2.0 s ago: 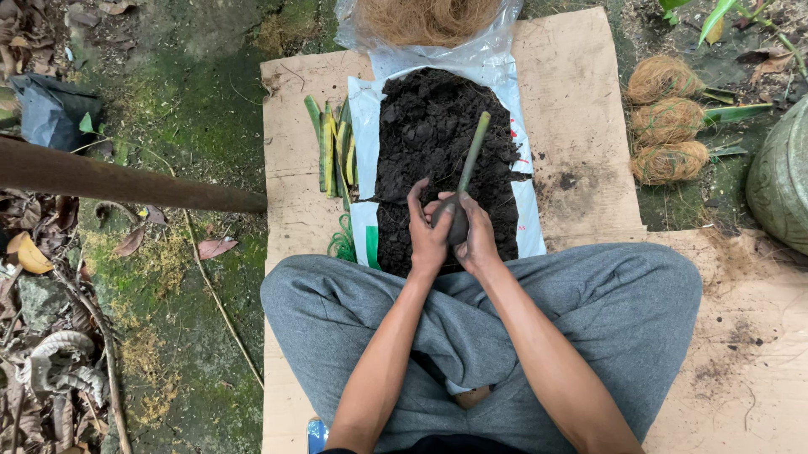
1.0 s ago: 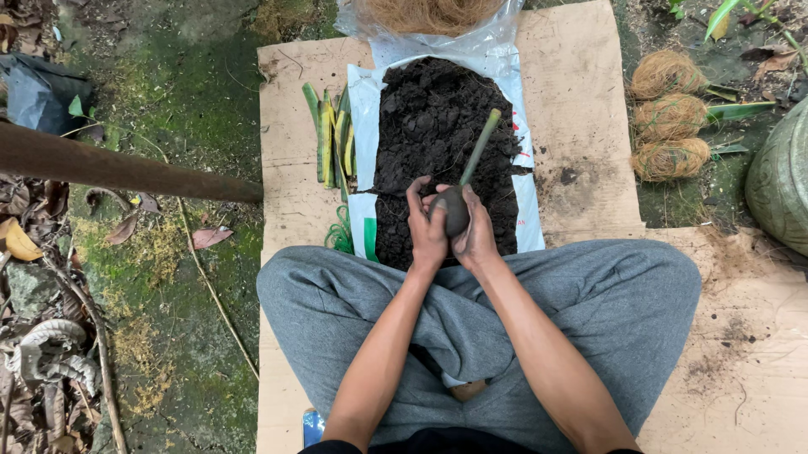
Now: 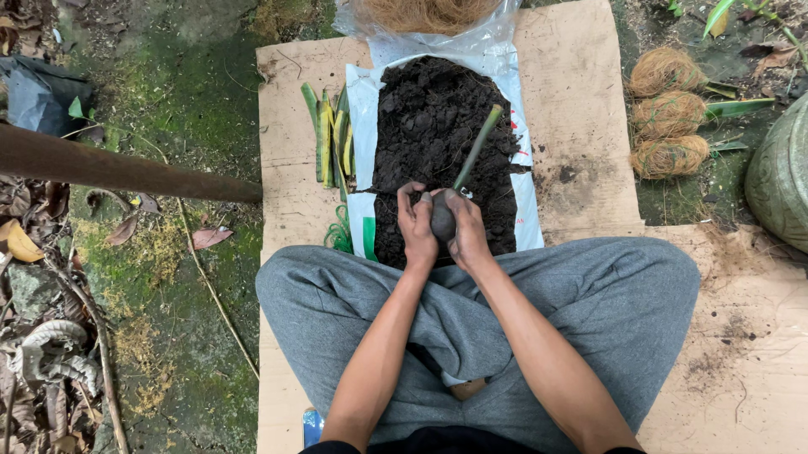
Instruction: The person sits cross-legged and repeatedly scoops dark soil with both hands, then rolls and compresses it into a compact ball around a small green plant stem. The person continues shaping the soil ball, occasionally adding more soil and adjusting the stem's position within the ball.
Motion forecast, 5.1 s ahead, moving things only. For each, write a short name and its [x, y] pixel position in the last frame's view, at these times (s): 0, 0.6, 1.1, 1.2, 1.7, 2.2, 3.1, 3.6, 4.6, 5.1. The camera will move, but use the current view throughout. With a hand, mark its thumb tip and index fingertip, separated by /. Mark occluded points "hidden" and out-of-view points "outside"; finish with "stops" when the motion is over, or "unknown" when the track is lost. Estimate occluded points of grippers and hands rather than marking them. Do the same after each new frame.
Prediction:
left hand: [426, 197]/[423, 186] [413, 204]/[420, 195] [404, 204]/[414, 192] [411, 204]/[415, 188] [434, 204]/[423, 185] [439, 200]/[433, 184] [447, 206]/[436, 176] [456, 211]/[430, 179] [456, 211]/[430, 180] [461, 217]/[435, 180]
right hand: [452, 192]/[434, 196] [445, 197]/[433, 198] [453, 190]/[434, 193] [456, 189]/[437, 192] [454, 192]/[438, 192] [454, 194]/[446, 193] [474, 182]/[453, 189] [473, 181]/[449, 190] [461, 186]/[448, 190] [455, 193]/[447, 191]

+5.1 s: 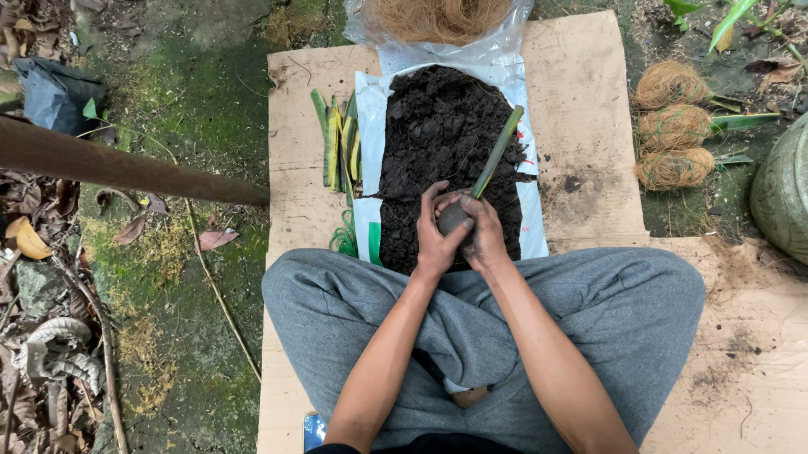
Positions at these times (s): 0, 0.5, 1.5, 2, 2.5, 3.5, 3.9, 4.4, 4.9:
soil ball with green plant stem: [456, 221] [462, 219] [467, 216] [471, 215] [471, 213] [461, 217] [461, 217] [461, 218] [458, 224]
left hand: [470, 222]/[445, 185] [463, 210]/[446, 178] [458, 228]/[466, 188] [458, 235]/[471, 189] [455, 235]/[474, 190] [456, 219]/[462, 185] [452, 221]/[463, 186] [453, 217]/[463, 186] [453, 209]/[461, 190]
right hand: [465, 198]/[456, 196] [471, 195]/[459, 196] [486, 189]/[468, 196] [497, 185]/[480, 187] [505, 184]/[483, 184] [496, 189]/[464, 196] [496, 188]/[462, 198] [492, 190]/[462, 199] [483, 192]/[457, 207]

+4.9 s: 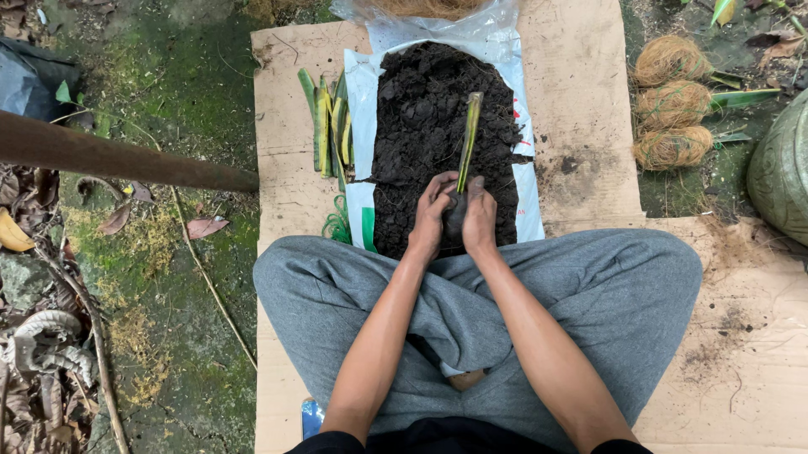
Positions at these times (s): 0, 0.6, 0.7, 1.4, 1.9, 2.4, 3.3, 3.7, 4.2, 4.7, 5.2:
soil ball with green plant stem: [456, 212] [470, 201] [471, 202] [469, 204] [468, 205] stops
left hand: [451, 197]/[458, 178] [453, 213]/[461, 164] [452, 212]/[462, 165] [452, 212]/[465, 168] [453, 207]/[463, 173] [455, 208]/[465, 177] [442, 184]/[448, 165] [458, 223]/[467, 170] [460, 222]/[464, 171] [454, 217]/[463, 172] [453, 211]/[461, 175]
right hand: [481, 179]/[454, 195] [485, 178]/[474, 178] [485, 178]/[473, 179] [479, 183]/[473, 179] [495, 173]/[471, 180] [493, 177]/[465, 188] [479, 177]/[459, 181] [478, 181]/[472, 176] [477, 180]/[470, 177] [508, 175]/[466, 183] [499, 177]/[459, 190]

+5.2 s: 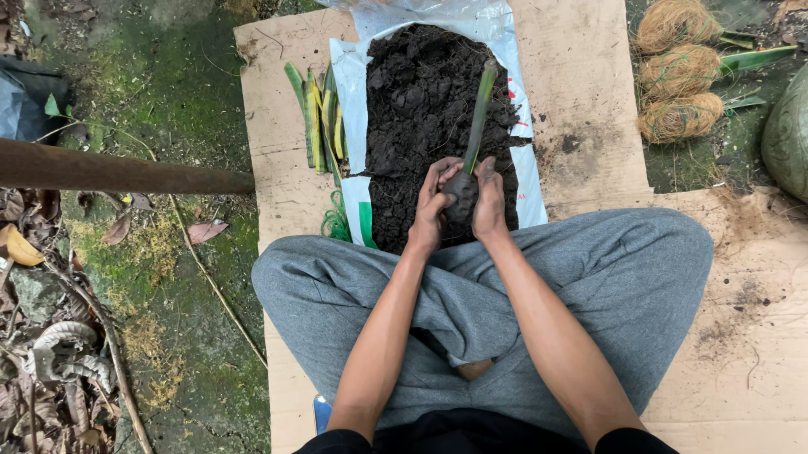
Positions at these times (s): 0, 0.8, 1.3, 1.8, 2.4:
right hand: [495, 161]/[455, 177] [492, 161]/[459, 179] [514, 147]/[474, 163] [509, 148]/[476, 164] [489, 159]/[463, 172]

